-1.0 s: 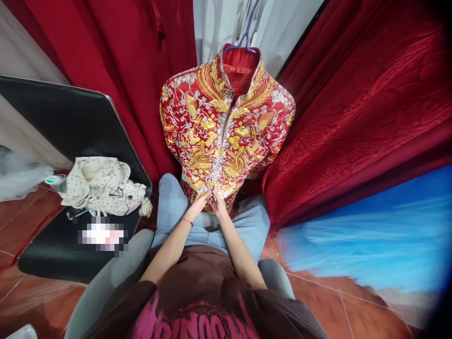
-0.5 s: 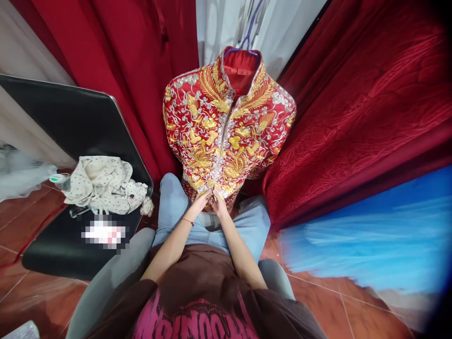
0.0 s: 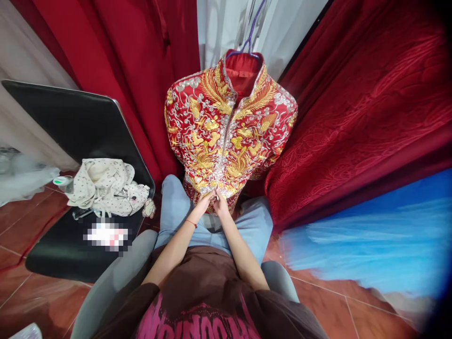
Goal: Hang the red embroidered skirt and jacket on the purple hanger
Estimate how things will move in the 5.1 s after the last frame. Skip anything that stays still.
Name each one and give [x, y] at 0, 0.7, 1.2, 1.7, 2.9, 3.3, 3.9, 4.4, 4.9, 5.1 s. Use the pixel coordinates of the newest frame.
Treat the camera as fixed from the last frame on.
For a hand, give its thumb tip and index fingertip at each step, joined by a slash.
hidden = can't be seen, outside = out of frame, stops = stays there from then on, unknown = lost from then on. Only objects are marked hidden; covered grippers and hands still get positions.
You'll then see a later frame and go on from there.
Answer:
left hand: [214, 191]/[213, 190] [212, 192]/[209, 190] [210, 192]/[209, 192] [212, 193]/[211, 193] [211, 191]/[211, 196] [211, 182]/[207, 180] [212, 162]/[213, 166] [219, 163]/[217, 169] [224, 164]/[219, 171] [223, 164]/[219, 171]

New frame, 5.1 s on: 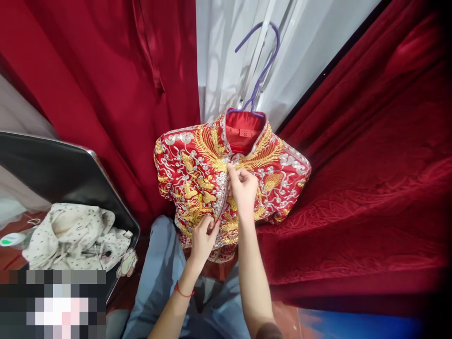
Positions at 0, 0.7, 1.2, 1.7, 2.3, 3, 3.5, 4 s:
red embroidered jacket: [225, 188] [222, 189] [222, 194] [221, 212] [221, 204] [216, 201] [220, 195] [218, 202]
left hand: [218, 222]/[212, 231] [151, 148]/[150, 139] [156, 184]/[158, 176] [140, 205]/[138, 202] [139, 202]/[133, 204] [165, 209]/[143, 190] [187, 229]/[188, 205] [195, 187]/[197, 173]
right hand: [230, 163]/[230, 180] [291, 187]/[301, 177] [283, 212]/[296, 204] [293, 249]/[304, 251] [310, 264]/[316, 263] [208, 180]/[216, 158] [212, 220]/[210, 202] [263, 160]/[271, 140]

